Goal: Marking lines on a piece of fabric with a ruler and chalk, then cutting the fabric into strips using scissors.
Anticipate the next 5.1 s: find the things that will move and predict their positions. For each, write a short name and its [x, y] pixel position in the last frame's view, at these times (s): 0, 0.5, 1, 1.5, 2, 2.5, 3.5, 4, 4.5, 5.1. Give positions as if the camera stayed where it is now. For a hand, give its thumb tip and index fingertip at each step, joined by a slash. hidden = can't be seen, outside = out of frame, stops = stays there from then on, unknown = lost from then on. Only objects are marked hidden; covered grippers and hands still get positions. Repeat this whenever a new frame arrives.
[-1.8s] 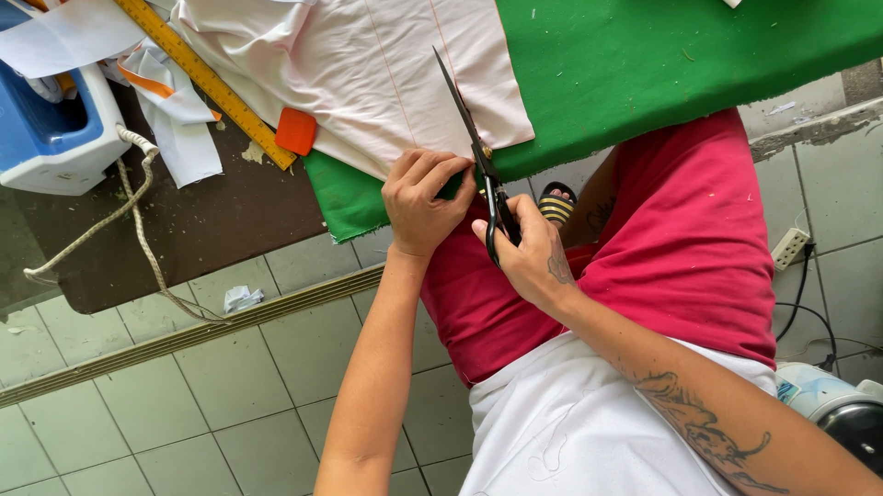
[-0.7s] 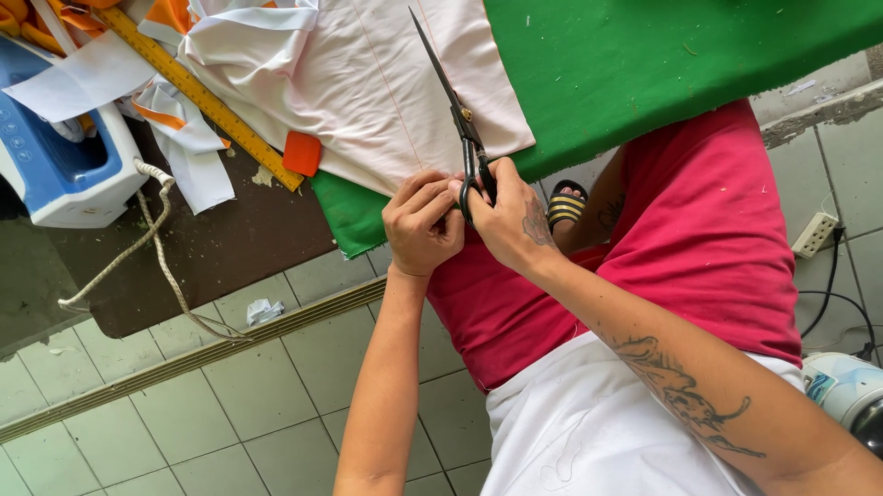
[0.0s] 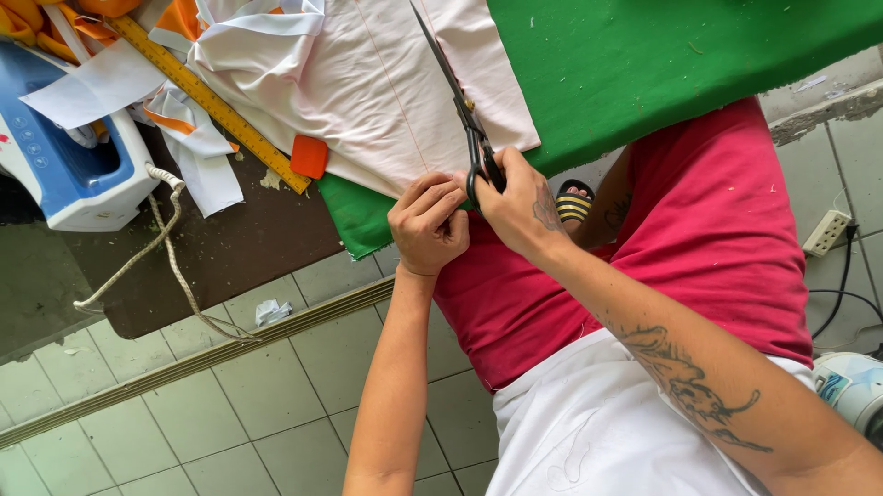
black tailor's scissors: [465, 110] [464, 95] [448, 63] [453, 64] [442, 42] [438, 33] [431, 15] [426, 4] outside [660, 196]
white fabric with orange underside: [384, 83] [381, 80] [372, 65] [363, 56] [366, 58] [371, 54] [367, 55] [366, 55] [357, 63] [367, 103]
left hand: [450, 200]/[475, 192] [452, 200]/[477, 191] [453, 200]/[477, 192] [451, 201]/[477, 193] [451, 201]/[476, 193] [452, 201]/[478, 193] [451, 200]/[477, 194] [450, 202]/[476, 196] [454, 207]/[478, 201] [533, 213]/[539, 176]
right hand: [469, 173]/[483, 178] [462, 152]/[479, 159] [452, 126]/[474, 138] [456, 127]/[470, 137] [439, 104]/[461, 117] [438, 100]/[458, 110] [441, 81]/[448, 89] [440, 75]/[439, 77] [457, 33]/[455, 32] [649, 279]/[644, 254]

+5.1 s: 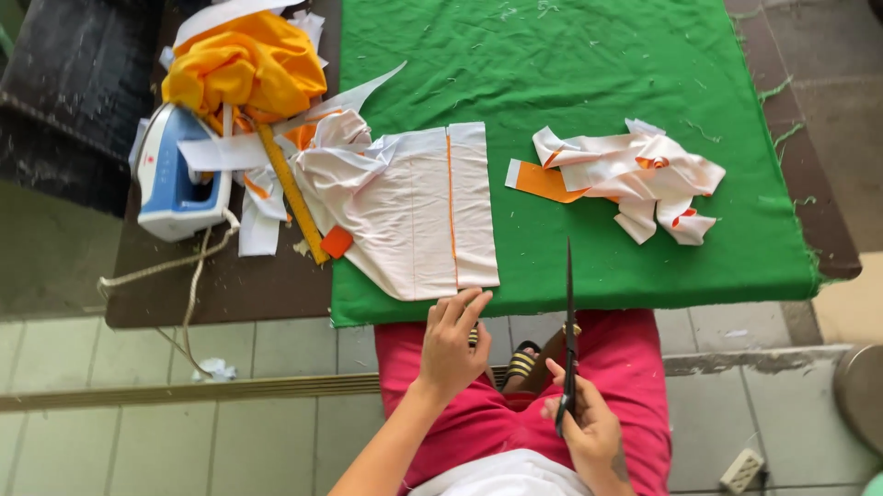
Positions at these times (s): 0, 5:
left hand: [480, 323]/[489, 296] [418, 300]/[422, 287]

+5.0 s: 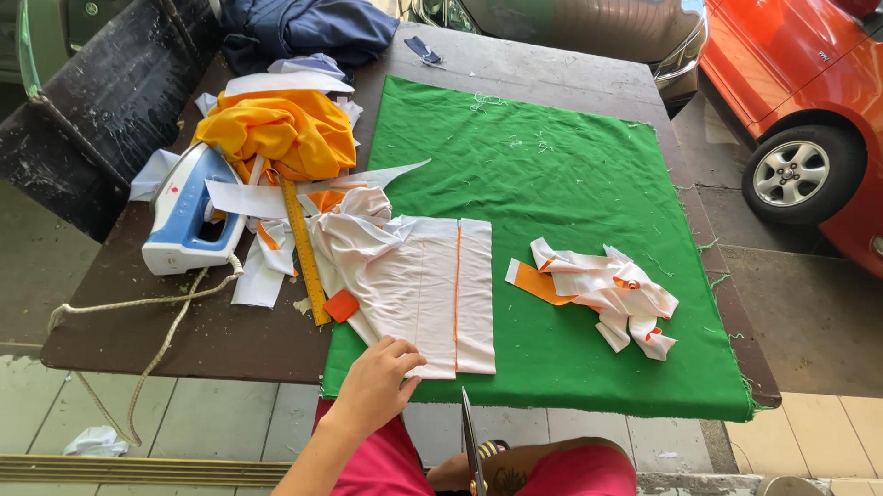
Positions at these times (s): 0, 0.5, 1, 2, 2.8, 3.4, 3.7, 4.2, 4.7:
black tailor's scissors: hidden hidden outside [428, 470] [418, 465] [414, 424] [411, 415] [408, 406] [409, 416]
left hand: [418, 378]/[424, 365] [409, 385]/[415, 374] [417, 377]/[421, 369] [407, 376]/[400, 375] [404, 364]/[399, 364] [409, 366]/[407, 367] stops

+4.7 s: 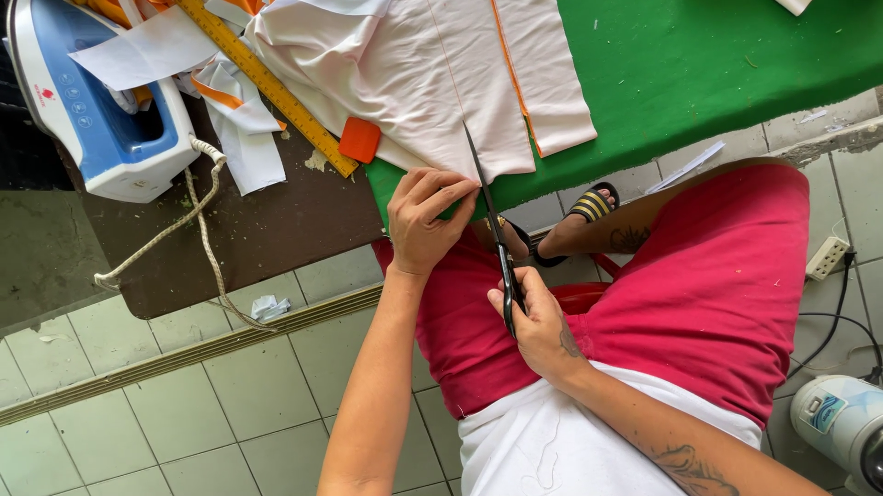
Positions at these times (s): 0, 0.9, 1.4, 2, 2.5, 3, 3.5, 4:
black tailor's scissors: [495, 229] [490, 200] [478, 160] [471, 135] [476, 142] [463, 107] [455, 87] [455, 82]
white fabric with orange underside: [407, 69] [405, 67] [404, 63] [404, 62] [404, 60] [403, 56] [401, 49] [398, 48]
left hand: [473, 185]/[478, 186] [471, 191]/[477, 192] [469, 194]/[475, 193] [467, 197]/[473, 194] [472, 198]/[475, 195] [465, 199]/[470, 198] [463, 200]/[463, 201] [468, 196]/[474, 193]
right hand: [492, 292]/[501, 289] [489, 264]/[500, 263] [474, 226]/[494, 226] [478, 207]/[489, 205] [488, 211]/[487, 207] [467, 172]/[479, 175] [455, 155]/[470, 161] [452, 144]/[467, 152]

